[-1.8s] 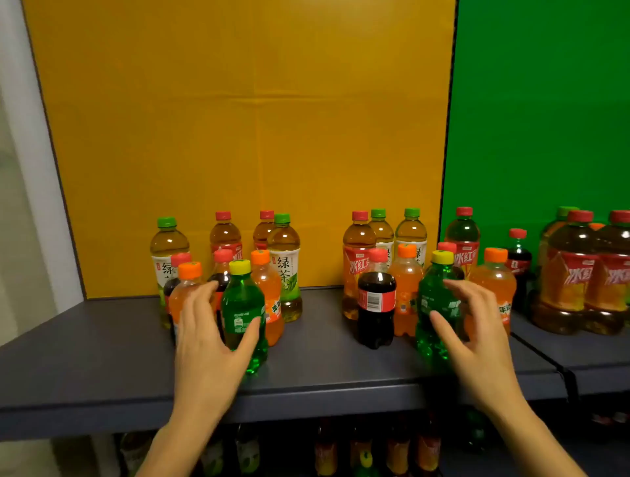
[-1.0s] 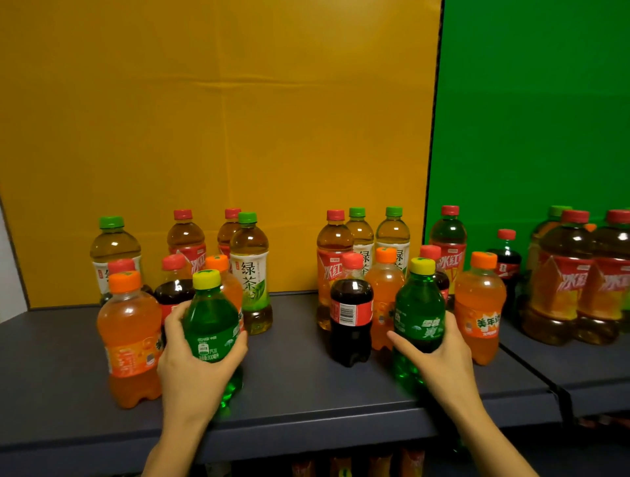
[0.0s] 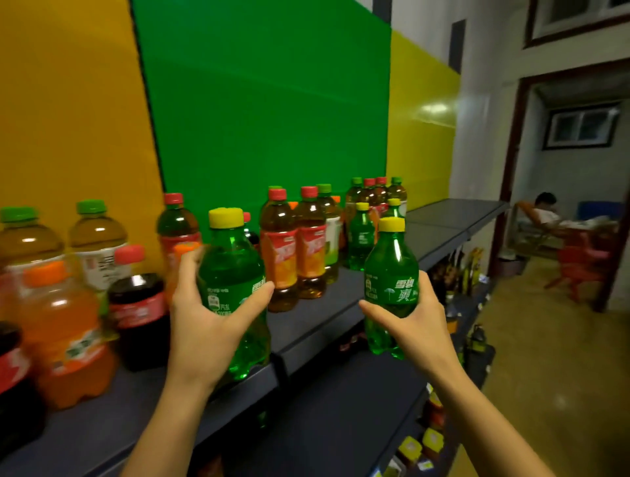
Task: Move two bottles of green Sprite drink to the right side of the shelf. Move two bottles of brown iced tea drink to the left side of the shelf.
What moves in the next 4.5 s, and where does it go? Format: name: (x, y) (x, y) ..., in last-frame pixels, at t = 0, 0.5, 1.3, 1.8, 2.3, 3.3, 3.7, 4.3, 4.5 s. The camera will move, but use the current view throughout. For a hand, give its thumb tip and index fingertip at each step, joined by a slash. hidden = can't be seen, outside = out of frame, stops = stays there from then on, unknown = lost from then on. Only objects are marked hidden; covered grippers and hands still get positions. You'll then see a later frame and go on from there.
small green Sprite bottle: (234, 293) (409, 246) (443, 210) (420, 206) (406, 209) (392, 207) stops
small green Sprite bottle: (391, 287) (486, 245) (466, 203) (432, 198) (406, 206) (398, 206) stops
left hand: (275, 291)/(236, 244) (429, 242)/(407, 216) (456, 208)/(439, 193) (429, 203)/(413, 193) (414, 207)/(398, 201) (395, 213)/(382, 205) (403, 213)/(393, 204) (428, 200)/(422, 199) (413, 197)/(406, 192)
right hand: (360, 304)/(386, 271) (463, 255)/(483, 233) (454, 210)/(466, 194) (430, 203)/(426, 190) (406, 209)/(402, 197) (399, 216)/(397, 203) (405, 211)/(404, 197) (406, 207)/(406, 193) (400, 203)/(397, 186)

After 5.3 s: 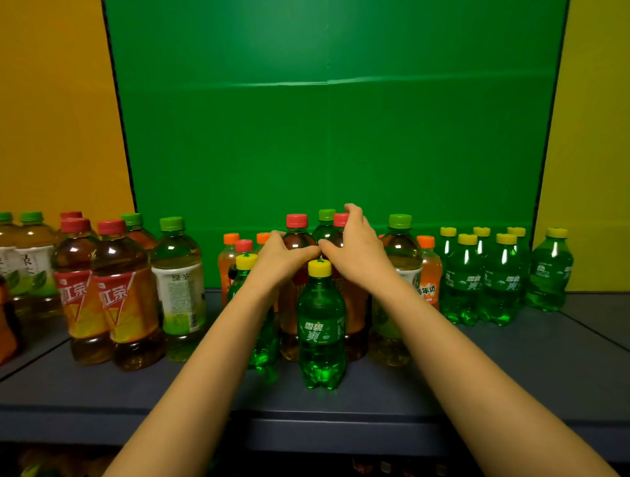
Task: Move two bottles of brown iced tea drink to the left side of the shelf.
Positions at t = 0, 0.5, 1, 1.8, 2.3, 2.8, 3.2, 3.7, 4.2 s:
red-capped iced tea bottle: (297, 283) (294, 284) (277, 199) outside outside outside outside outside outside
red-capped iced tea bottle: (349, 285) (346, 285) (353, 211) (166, 228) outside (12, 280) (28, 283) (26, 235) (30, 248)
left hand: (332, 246)/(304, 240) (319, 240)/(299, 238) (295, 145)/(274, 146) outside outside outside outside outside outside
right hand: (319, 237)/(346, 198) (316, 250)/(340, 210) (332, 166)/(361, 128) (125, 125)/(177, 99) outside outside/(16, 197) outside/(27, 211) (19, 250)/(33, 232) outside

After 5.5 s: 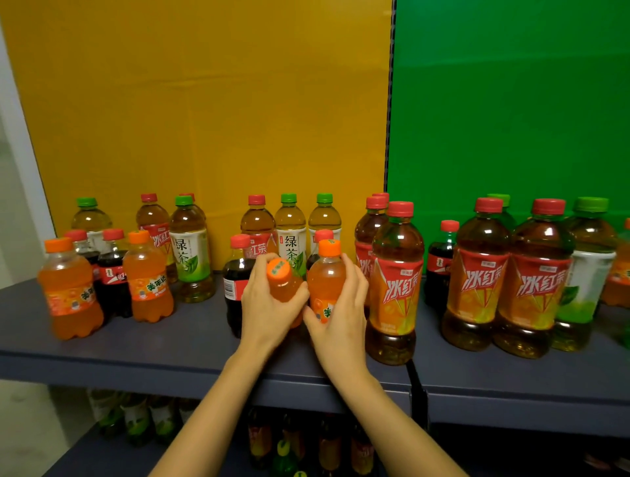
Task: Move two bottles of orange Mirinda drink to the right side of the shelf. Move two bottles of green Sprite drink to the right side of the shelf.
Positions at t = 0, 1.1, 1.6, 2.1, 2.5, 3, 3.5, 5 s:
orange Mirinda bottle: (283, 290) outside outside outside outside outside outside outside
orange Mirinda bottle: (328, 285) outside outside outside outside outside outside outside
left hand: (310, 281)/(286, 258) outside outside outside outside outside outside outside
right hand: (301, 302)/(341, 251) outside outside outside outside outside outside outside

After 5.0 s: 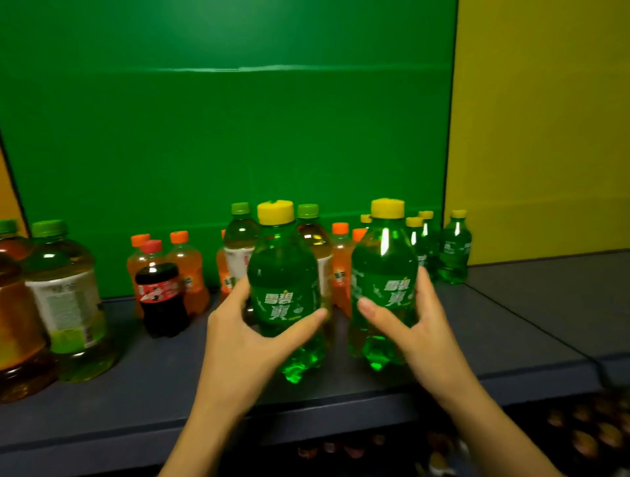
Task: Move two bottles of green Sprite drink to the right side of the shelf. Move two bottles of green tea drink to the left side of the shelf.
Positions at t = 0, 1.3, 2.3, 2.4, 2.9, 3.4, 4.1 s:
small green Sprite bottle: (285, 290) (451, 261) (443, 257) stops
small green Sprite bottle: (385, 283) (485, 255) (479, 254) (479, 254) (479, 254) (479, 254) hidden
green tea bottle with white label: (240, 256) (240, 256) (240, 256) (240, 256) (240, 256) (247, 266) (168, 278)
green tea bottle with white label: (313, 261) (313, 261) (313, 261) (313, 261) (313, 261) (313, 278) (274, 289)
left hand: (332, 326)/(302, 273) (483, 271)/(436, 238) (475, 241)/(458, 215) (482, 237)/(468, 224) (282, 258)/(275, 255) (277, 275)/(227, 250) (207, 291)/(173, 257)
right hand: (358, 306)/(395, 253) (472, 265)/(476, 241) (489, 251)/(502, 230) (491, 244)/(497, 228) (342, 253)/(345, 216) (280, 302)/(317, 259) (242, 317)/(260, 275)

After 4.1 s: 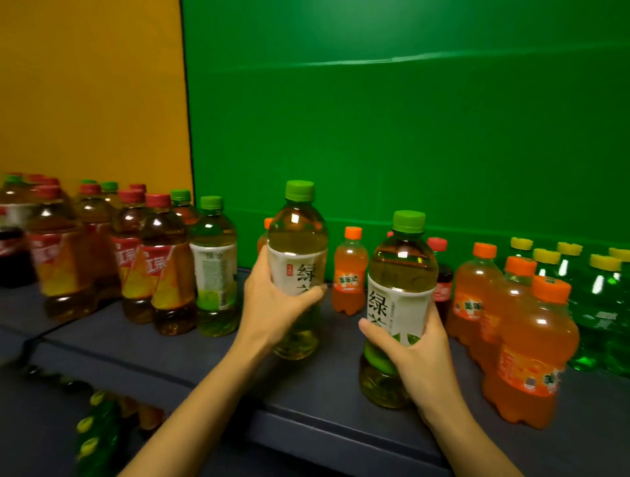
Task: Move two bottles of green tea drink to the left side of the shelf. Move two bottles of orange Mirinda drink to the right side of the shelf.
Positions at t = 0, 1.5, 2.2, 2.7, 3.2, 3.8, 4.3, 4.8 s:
green tea bottle with white label: (297, 269) outside outside outside outside stops
green tea bottle with white label: (399, 308) outside outside outside outside stops
left hand: (330, 292)/(303, 250) outside outside outside outside outside outside outside
right hand: (357, 328)/(385, 288) outside outside outside outside outside outside outside

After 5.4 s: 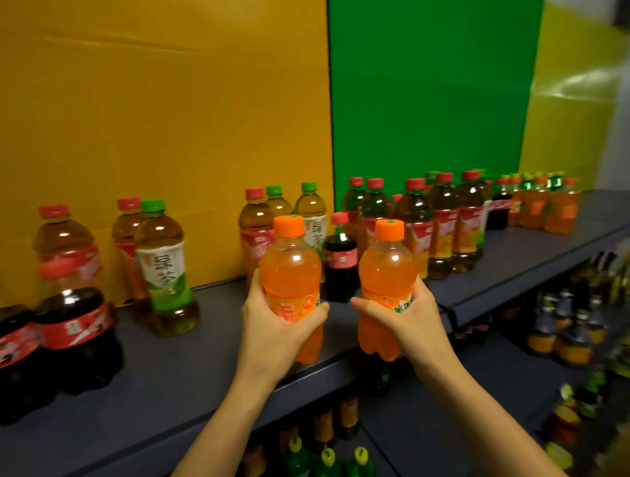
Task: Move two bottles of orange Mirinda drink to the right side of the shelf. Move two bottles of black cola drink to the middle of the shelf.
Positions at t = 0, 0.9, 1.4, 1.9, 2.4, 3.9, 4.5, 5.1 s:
orange Mirinda bottle: (291, 289) (538, 236) (564, 211) (539, 213) stops
orange Mirinda bottle: (386, 289) (585, 243) (587, 215) (559, 211) stops
small black cola bottle: (500, 204) (500, 204) (500, 204) (500, 204) (500, 204) (522, 161) (588, 137) (556, 211)
small black cola bottle: (515, 201) (515, 201) (515, 201) (515, 201) (515, 201) (522, 162) (567, 136) (542, 200)
left hand: (334, 307)/(298, 265) (574, 245)/(538, 219) (590, 215)/(565, 202) (556, 213)/(526, 208) (554, 184)/(527, 192) (524, 157)/(491, 150) (567, 126)/(552, 122) (534, 206)/(530, 194)
right hand: (350, 302)/(374, 271) (557, 245)/(576, 232) (575, 213)/(574, 204) (555, 210)/(561, 200) (592, 182)/(580, 167) (514, 161)/(503, 147) (558, 125)/(543, 124) (530, 195)/(511, 186)

